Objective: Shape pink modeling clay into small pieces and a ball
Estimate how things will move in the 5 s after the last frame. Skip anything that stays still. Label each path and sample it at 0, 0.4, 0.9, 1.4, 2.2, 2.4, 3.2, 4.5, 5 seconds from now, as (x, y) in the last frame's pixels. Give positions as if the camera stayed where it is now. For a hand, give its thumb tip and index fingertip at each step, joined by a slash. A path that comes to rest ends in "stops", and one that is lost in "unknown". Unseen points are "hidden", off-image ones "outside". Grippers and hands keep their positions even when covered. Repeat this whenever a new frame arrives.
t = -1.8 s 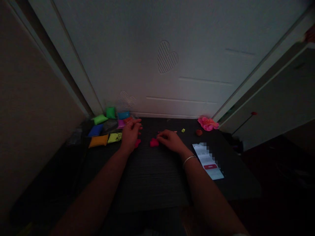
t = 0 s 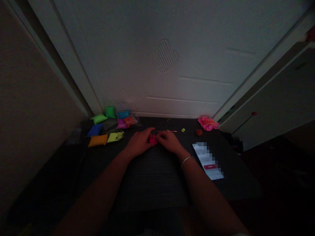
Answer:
small oblong pink clay piece: (153, 140) (151, 136) (153, 136) (153, 133) (153, 132) (154, 134) (153, 133) (155, 139) (154, 140)
pink clay ball: (138, 142) (138, 142) (138, 142) (138, 142) (138, 142) (138, 142) (138, 142) (138, 142) (146, 132)
left hand: (154, 144)/(155, 130) (153, 140)/(155, 126) (154, 140)/(156, 126) (154, 137)/(156, 131) (156, 134)/(156, 131) (155, 137)/(157, 130) (155, 136)/(151, 125) (145, 126)/(144, 124) (150, 131)/(148, 124)
right hand: (157, 137)/(156, 141) (154, 137)/(153, 135) (159, 129)/(159, 133) (160, 130)/(158, 127) (163, 127)/(161, 127) (164, 128)/(163, 126) (155, 139)/(153, 127) (153, 143)/(153, 134) (154, 136)/(157, 121)

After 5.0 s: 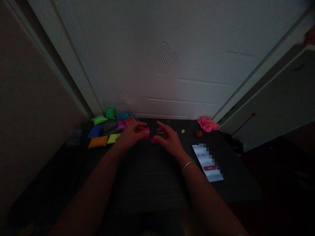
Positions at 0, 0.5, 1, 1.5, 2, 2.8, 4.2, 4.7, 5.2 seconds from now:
pink clay ball: (146, 134) (150, 137) (149, 135) (151, 139) (154, 137) (157, 135) (173, 134) (171, 137) hidden
pointed pink clay lump: hidden hidden hidden hidden hidden (145, 131) (146, 137) (141, 140) (135, 144)
left hand: (150, 132)/(148, 126) (155, 140)/(155, 137) (151, 133)/(151, 132) (153, 138)/(152, 141) (154, 134)/(155, 134) (144, 124)/(148, 129) (149, 130)/(146, 140) (147, 137)/(144, 140) (143, 124)/(148, 119)
right hand: (154, 137)/(156, 122) (151, 143)/(149, 138) (150, 142)/(150, 129) (151, 143)/(150, 141) (149, 144)/(150, 130) (156, 135)/(157, 136) (175, 122)/(169, 123) (169, 127)/(166, 122) (168, 126)/(163, 121)

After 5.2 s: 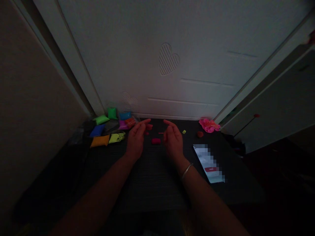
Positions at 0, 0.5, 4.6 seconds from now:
left hand: (144, 124)/(150, 120) (160, 141)/(163, 130) unknown
right hand: (169, 127)/(164, 121) (148, 150)/(145, 129) (138, 150)/(140, 126)

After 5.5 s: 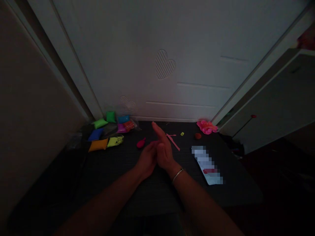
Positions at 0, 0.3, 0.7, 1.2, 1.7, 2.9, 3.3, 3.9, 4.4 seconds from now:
pink clay ball: hidden hidden (150, 139) (149, 139) (147, 139) (147, 139) (146, 139) (145, 138) (140, 136)
left hand: (161, 145)/(164, 146) (155, 140)/(160, 141) (147, 135)/(154, 137) (154, 140)/(155, 138) (153, 141)/(152, 138) (152, 140)/(149, 138) (153, 141)/(151, 139) (152, 140)/(150, 137) (149, 137)/(147, 134)
right hand: (160, 145)/(153, 126) (160, 137)/(153, 127) (152, 144)/(149, 135) (154, 144)/(151, 141) (153, 144)/(150, 140) (152, 144)/(149, 139) (152, 144)/(151, 142) (152, 144)/(149, 141) (162, 132)/(159, 129)

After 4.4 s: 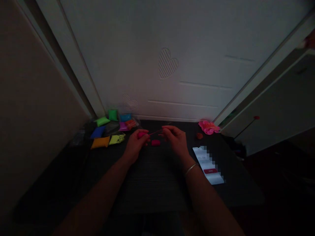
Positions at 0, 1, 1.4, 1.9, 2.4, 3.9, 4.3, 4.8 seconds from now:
pink clay ball: (142, 134) (149, 136) (148, 138) (146, 140) (145, 142) (148, 142) hidden hidden
tiny pink clay piece: (164, 128) (156, 135) (155, 138) (154, 140) hidden (169, 124) (161, 131) (154, 134)
left hand: (150, 135)/(148, 132) (155, 138)/(156, 137) (155, 138)/(155, 140) (155, 139)/(154, 143) (149, 135)/(151, 130) (155, 145)/(153, 141) (154, 141)/(155, 133) (154, 138)/(154, 133)
right hand: (164, 130)/(161, 128) (155, 138)/(147, 135) (153, 142)/(149, 138) (154, 143)/(152, 142) (159, 135)/(156, 131) (170, 128)/(168, 124) (162, 131)/(161, 131) (156, 136)/(155, 135)

